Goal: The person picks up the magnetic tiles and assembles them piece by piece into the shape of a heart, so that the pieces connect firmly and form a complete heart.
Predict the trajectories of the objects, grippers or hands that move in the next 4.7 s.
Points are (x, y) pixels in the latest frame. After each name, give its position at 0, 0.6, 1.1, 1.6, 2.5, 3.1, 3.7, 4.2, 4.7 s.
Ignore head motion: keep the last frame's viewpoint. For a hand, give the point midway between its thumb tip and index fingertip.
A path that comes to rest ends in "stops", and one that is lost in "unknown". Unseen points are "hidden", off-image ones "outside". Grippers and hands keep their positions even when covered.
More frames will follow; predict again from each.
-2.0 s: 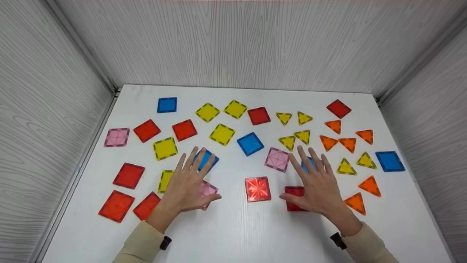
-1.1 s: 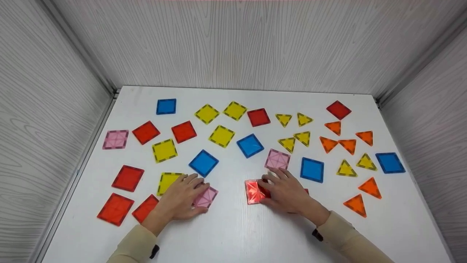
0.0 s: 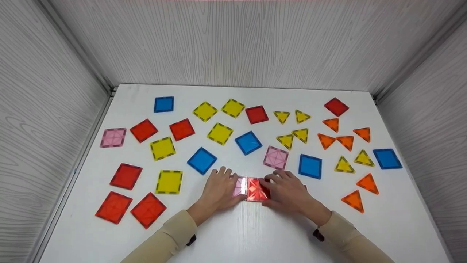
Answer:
pink square magnetic tile: (276, 158) (276, 158) (276, 158) (274, 159) (263, 169) (262, 169) (262, 170) (263, 167) (262, 165)
blue square magnetic tile: (248, 142) (248, 142) (248, 142) (248, 142) (248, 142) (248, 142) (247, 144) (237, 156) (240, 165)
left hand: (238, 182) (233, 186) (234, 187) (235, 187) (238, 187) (244, 146) (245, 143) (235, 155) (240, 163)
right hand: (258, 189) (259, 189) (264, 176) (274, 158) (262, 169) (264, 178) (264, 178) (264, 176) (263, 173)

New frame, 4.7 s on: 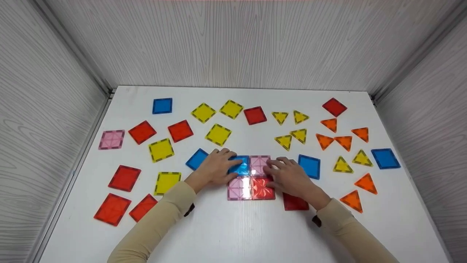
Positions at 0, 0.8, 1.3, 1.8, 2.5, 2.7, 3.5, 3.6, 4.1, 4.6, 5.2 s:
blue square magnetic tile: (198, 160) (201, 161) (202, 161) (222, 158) (242, 159) (251, 155) (260, 152) stops
yellow square magnetic tile: (168, 183) (168, 183) (168, 183) (168, 183) (168, 183) (168, 183) (168, 183) (168, 183) (168, 183) (174, 182) (178, 178)
left hand: (239, 164) (206, 159) (203, 159) (223, 156) (243, 156) (238, 155) (221, 164) (209, 166) (175, 179) (180, 180) (183, 176)
right hand: (261, 174) (261, 174) (261, 174) (259, 168) (250, 155) (257, 149) (264, 145) stops

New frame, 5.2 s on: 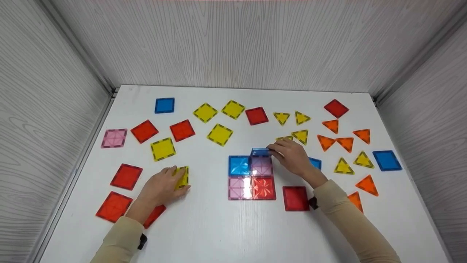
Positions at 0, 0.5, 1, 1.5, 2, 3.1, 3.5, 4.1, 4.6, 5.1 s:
yellow square magnetic tile: (180, 177) (187, 166) (196, 165) (226, 155) (241, 152) stops
red square magnetic tile: (153, 215) (153, 215) (153, 215) (153, 215) (153, 215) (153, 215) (153, 215) (153, 209) (172, 195) (197, 174)
left hand: (184, 176) (186, 169) (193, 160) (222, 151) (238, 147) (198, 160) (166, 182) (160, 201) (177, 182) (202, 160)

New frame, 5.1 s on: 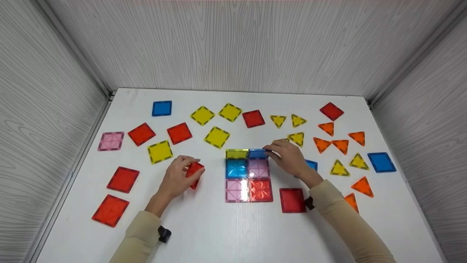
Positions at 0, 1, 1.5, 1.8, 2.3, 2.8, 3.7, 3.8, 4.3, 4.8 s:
pink square magnetic tile: (237, 191) (237, 191) (237, 191) (237, 191) (225, 185) (221, 182) stops
red square magnetic tile: (260, 191) (260, 191) (260, 191) (260, 191) (246, 194) (241, 195) stops
red square magnetic tile: (194, 175) (222, 164) (224, 164) (225, 163) (223, 155) stops
red square magnetic tile: (110, 210) (110, 210) (110, 210) (110, 210) (110, 210) (110, 210) (110, 210) (113, 209) (111, 209) (118, 199)
left hand: (199, 162) (223, 148) (224, 153) (224, 157) (221, 150) (217, 149) (127, 192) (119, 197) (114, 205) (122, 193)
right hand: (261, 148) (261, 149) (262, 149) (262, 150) (262, 157) stops

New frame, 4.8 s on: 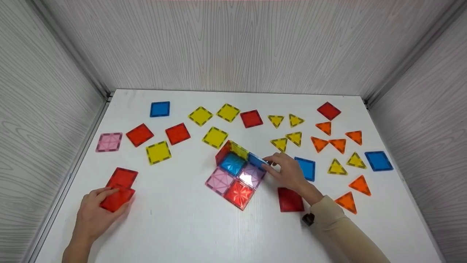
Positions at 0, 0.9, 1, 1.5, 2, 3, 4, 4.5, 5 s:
pink square magnetic tile: (220, 181) (220, 181) (220, 181) (220, 181) (220, 181) (219, 180) (222, 169) stops
red square magnetic tile: (239, 194) (239, 194) (239, 194) (239, 194) (239, 194) (237, 196) (224, 191) stops
pink square magnetic tile: (251, 175) (251, 175) (251, 175) (251, 175) (251, 175) (252, 179) (246, 188) stops
blue square magnetic tile: (233, 164) (233, 164) (233, 164) (233, 164) (233, 164) (235, 164) (244, 166) stops
blue square magnetic tile: (257, 161) (256, 161) (256, 161) (256, 161) (257, 161) (259, 165) (259, 181) stops
yellow square magnetic tile: (239, 150) (239, 150) (239, 150) (239, 150) (239, 150) (243, 151) (255, 157) stops
red square magnetic tile: (223, 153) (223, 153) (223, 153) (223, 153) (223, 153) (227, 151) (242, 151) stops
red square magnetic tile: (117, 199) (178, 166) (183, 165) (205, 166) (209, 171) (211, 166) (221, 153) stops
left hand: (120, 194) (178, 161) (184, 160) (203, 160) (210, 162) (205, 163) (213, 144) (214, 141) (178, 152)
right hand: (259, 160) (259, 160) (259, 160) (260, 160) (259, 160) (261, 165) (258, 179) (252, 178) (254, 177)

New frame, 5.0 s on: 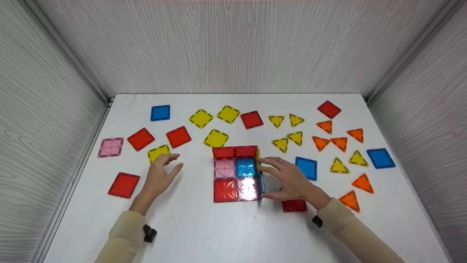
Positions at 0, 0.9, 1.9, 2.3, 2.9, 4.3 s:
red square magnetic tile: (124, 185) (125, 184) (141, 175) (166, 165) (192, 162) (212, 162)
left hand: (179, 155) (130, 179) (144, 168) (166, 160) (189, 155) (209, 154)

